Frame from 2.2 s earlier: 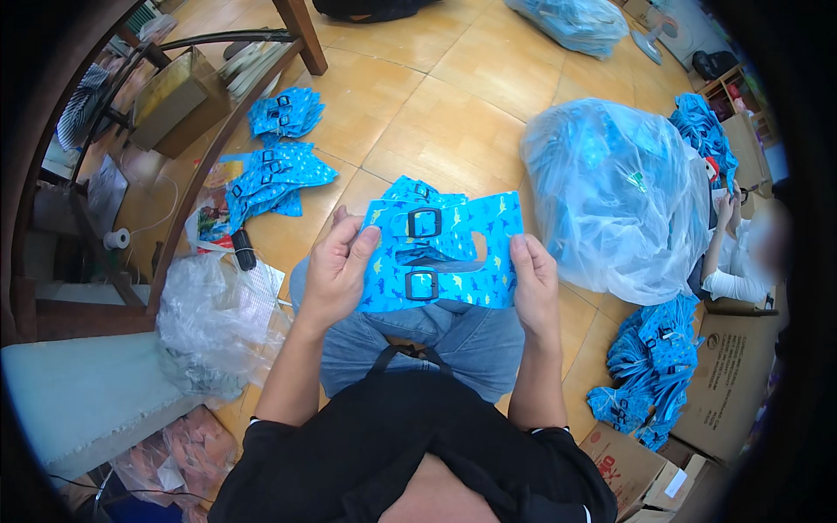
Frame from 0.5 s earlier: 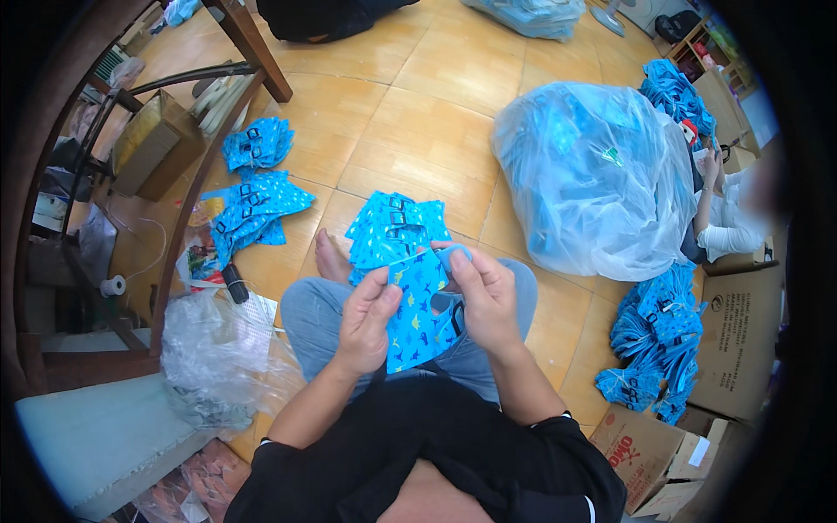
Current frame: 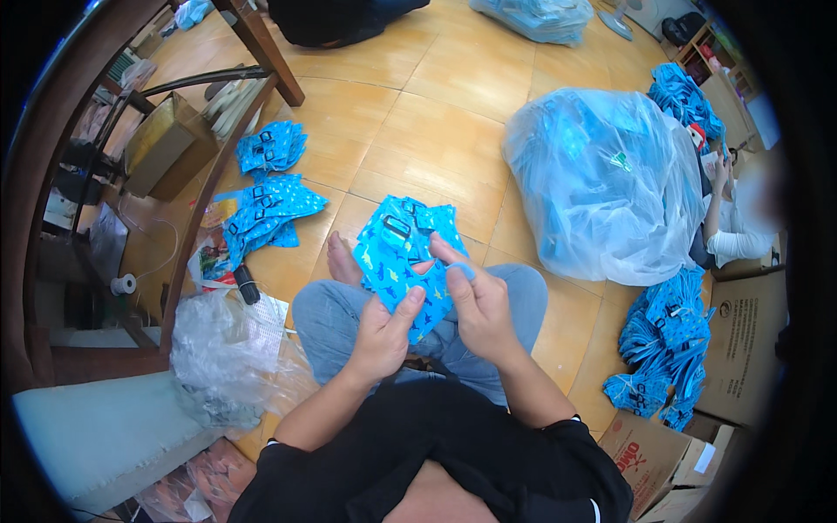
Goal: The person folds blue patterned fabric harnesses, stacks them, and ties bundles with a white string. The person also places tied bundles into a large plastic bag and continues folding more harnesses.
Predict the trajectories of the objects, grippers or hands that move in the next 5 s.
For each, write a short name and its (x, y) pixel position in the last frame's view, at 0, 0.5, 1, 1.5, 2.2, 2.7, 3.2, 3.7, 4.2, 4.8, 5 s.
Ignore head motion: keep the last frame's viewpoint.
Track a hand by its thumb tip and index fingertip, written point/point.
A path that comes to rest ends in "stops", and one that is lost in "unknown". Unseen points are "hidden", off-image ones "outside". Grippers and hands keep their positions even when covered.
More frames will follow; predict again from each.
blue patterned fabric harness with black buckles: (408, 275) (422, 244) (418, 251) (436, 230) (437, 241) (459, 167) (475, 181) stops
blue patterned fabric harness with black buckles: (421, 220) (421, 220) (421, 220) (421, 220) (421, 220) (421, 220) (423, 227) (408, 233) (385, 239) (357, 235) (367, 233)
left hand: (416, 289)/(428, 264) (398, 296)/(414, 273) (358, 271)/(363, 254) (345, 265)/(341, 241) (324, 261)/(340, 252) (367, 256)/(364, 234) (384, 273)/(372, 254) (352, 269)/(355, 246) (336, 266)/(338, 240) (316, 270)/(315, 238) (316, 271)/(317, 239)
right hand: (442, 277)/(436, 247) (485, 256)/(490, 215) (483, 264)/(483, 254) (499, 258)/(500, 235) (546, 244)/(500, 223) (508, 205)/(511, 188) (452, 244)/(462, 237) (475, 240)/(474, 225) (459, 260)/(460, 221) (420, 463)/(436, 483) (401, 456)/(432, 459)

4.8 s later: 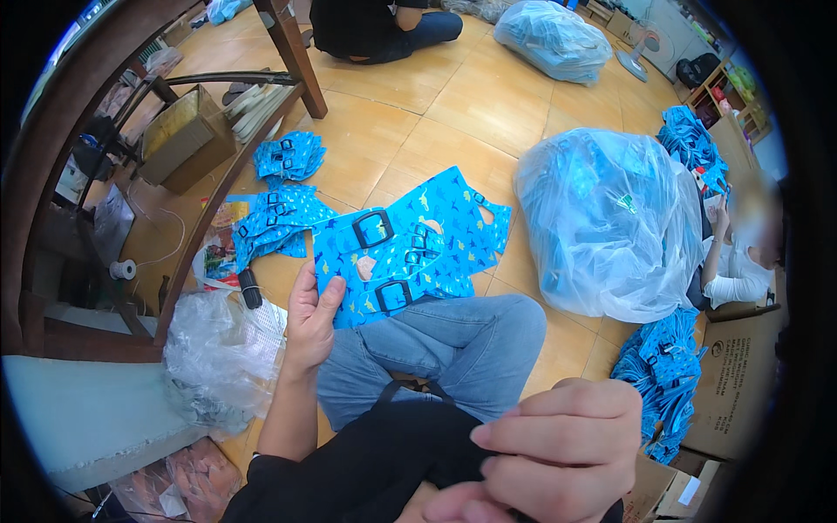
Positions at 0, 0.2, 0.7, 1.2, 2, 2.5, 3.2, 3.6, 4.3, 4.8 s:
blue patterned fabric harness with black buckles: (396, 252) (403, 252) (404, 249) (409, 255) (407, 257) (424, 254) (447, 324) (426, 273) (442, 277) (444, 265)
left hand: (336, 282)/(337, 251) (336, 283)/(340, 252) (334, 280)/(333, 248) (333, 283)/(331, 251) (338, 282)/(342, 253) (359, 282)/(362, 256) (412, 324)/(428, 298) (410, 306)/(407, 269) (379, 313)/(389, 287) (370, 293)/(372, 268)
right hand: (447, 465)/(466, 481) (426, 460)/(457, 462) (561, 513)/(557, 483) (705, 411)/(629, 487) (549, 269)/(546, 248) (511, 262)/(524, 243) (454, 287)/(437, 279) (434, 300)/(439, 267) (491, 285)/(485, 274) (499, 279)/(497, 267)

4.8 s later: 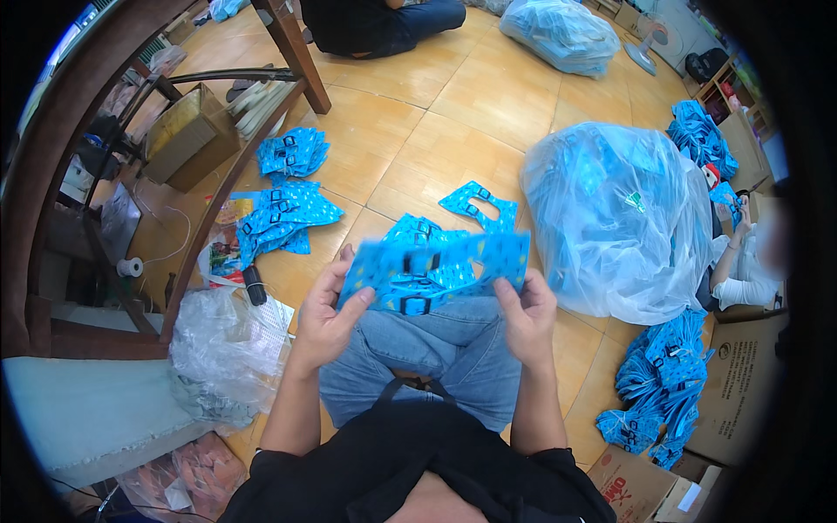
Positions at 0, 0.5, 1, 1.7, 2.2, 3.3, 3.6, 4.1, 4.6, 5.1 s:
blue patterned fabric harness with black buckles: (434, 272) (435, 260) (438, 217) (505, 203) (488, 196) (482, 215) stops
blue patterned fabric harness with black buckles: (424, 230) (424, 230) (424, 230) (424, 230) (424, 230) (424, 230) (419, 269) (461, 272) (470, 272) (470, 287)
left hand: (367, 295)/(369, 269) (331, 271)/(352, 259) (339, 264)/(357, 255) (331, 274)/(328, 263) (329, 281)/(323, 280) (330, 279)/(326, 276) (355, 277)/(347, 261) (520, 418)/(537, 399) (431, 353)/(378, 292) (380, 282)/(387, 269)
right hand: (499, 281)/(497, 268) (536, 279)/(504, 248) (537, 272)/(504, 237) (491, 264)/(486, 261) (510, 235)/(519, 234) (450, 281)/(462, 260) (459, 274)/(464, 255) (520, 291)/(524, 271) (537, 303)/(547, 274) (535, 300)/(539, 290)

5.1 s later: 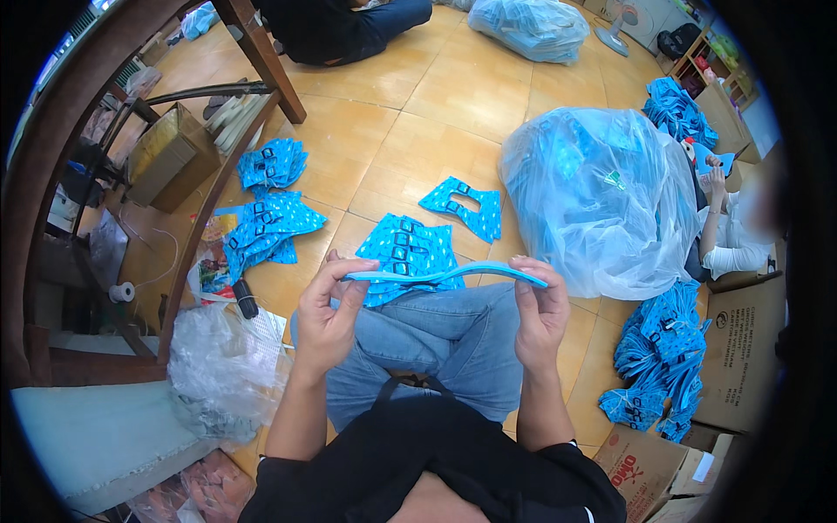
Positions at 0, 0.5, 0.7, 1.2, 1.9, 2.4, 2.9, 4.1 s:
blue patterned fabric harness with black buckles: (445, 272) (438, 252) (427, 259) (415, 255) (401, 279) (403, 279) (420, 336) (491, 219)
left hand: (364, 281)/(369, 267) (358, 285)/(353, 255) (329, 285)/(353, 272) (329, 287)/(345, 260) (406, 327)/(417, 300) (395, 329)/(408, 300) (396, 324)/(421, 307) (330, 298)/(321, 282)
right hand: (519, 285)/(522, 273) (522, 275)/(529, 251) (521, 272)/(506, 246) (509, 287)/(497, 249) (432, 312)/(438, 283) (436, 314)/(439, 294) (432, 304)/(432, 285) (518, 238)/(511, 234)

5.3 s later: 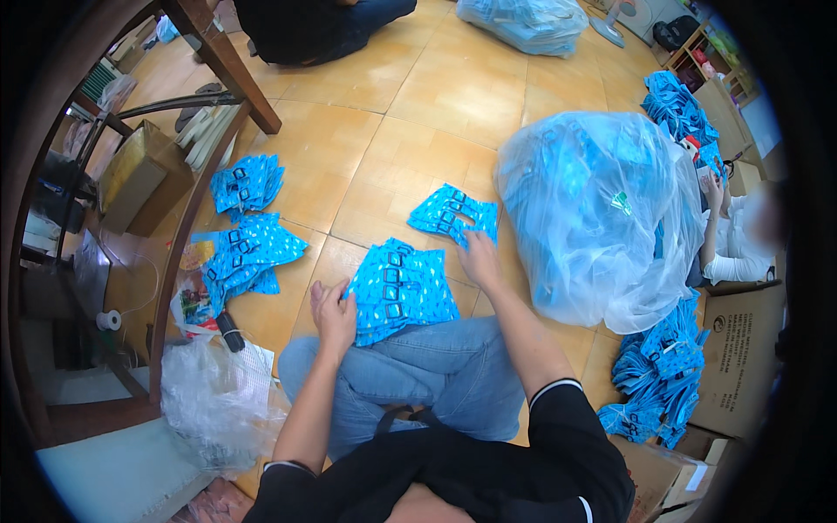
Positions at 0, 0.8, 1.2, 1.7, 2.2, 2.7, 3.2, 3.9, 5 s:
blue patterned fabric harness with black buckles: (402, 285) (402, 294) (416, 328) (421, 389) (394, 361) (407, 356) (385, 342) (393, 357) (413, 422)
left hand: (354, 297)/(347, 283) (348, 307)/(352, 294) (337, 342)/(343, 322) (335, 387)/(331, 365) (312, 373)/(307, 340) (317, 389)/(329, 326) (394, 404)/(381, 347) (391, 391)/(393, 347) (381, 404)/(401, 375)
right hand: (457, 249)/(464, 233) (439, 267)/(446, 260) (474, 327)/(467, 312) (489, 379)/(494, 366) (499, 361)/(505, 310) (524, 360)/(503, 330) (412, 391)/(428, 348) (438, 384)/(443, 360) (444, 360)/(436, 354)

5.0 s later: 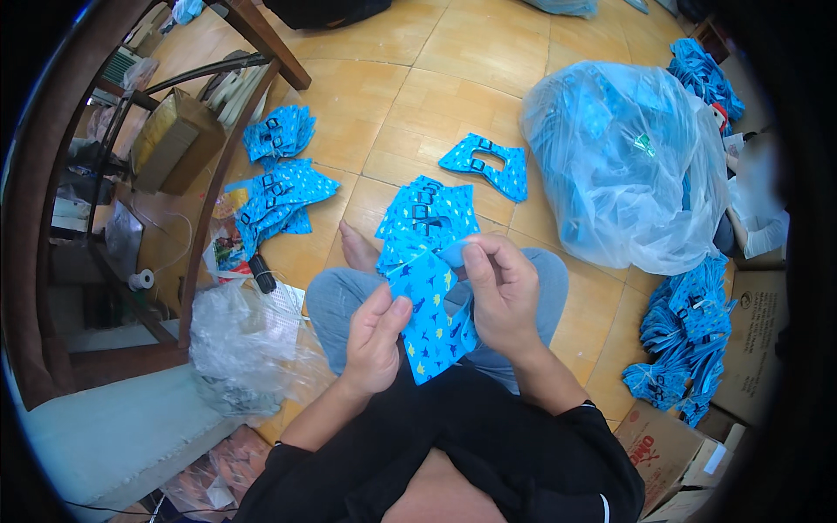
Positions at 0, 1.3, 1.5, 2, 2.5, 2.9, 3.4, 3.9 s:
blue patterned fabric harness with black buckles: (432, 311) (450, 212) (452, 207) (497, 154) (483, 156) stops
blue patterned fabric harness with black buckles: (430, 216) (430, 216) (430, 216) (430, 216) (430, 216) (426, 224) (421, 230) (393, 254)
left hand: (401, 299)/(423, 272) (370, 255)/(384, 255) (372, 248)/(382, 241) (388, 286)/(390, 277) (392, 243)/(381, 227) (397, 244)/(384, 230) (385, 241)/(380, 227) (360, 265)/(367, 240)
right hand: (465, 253)/(458, 250) (530, 219)/(518, 222) (521, 213)/(515, 212) (537, 164)/(533, 163) (479, 210)/(491, 200) (465, 230)/(476, 215) (481, 220)/(477, 202) (509, 233)/(508, 202)

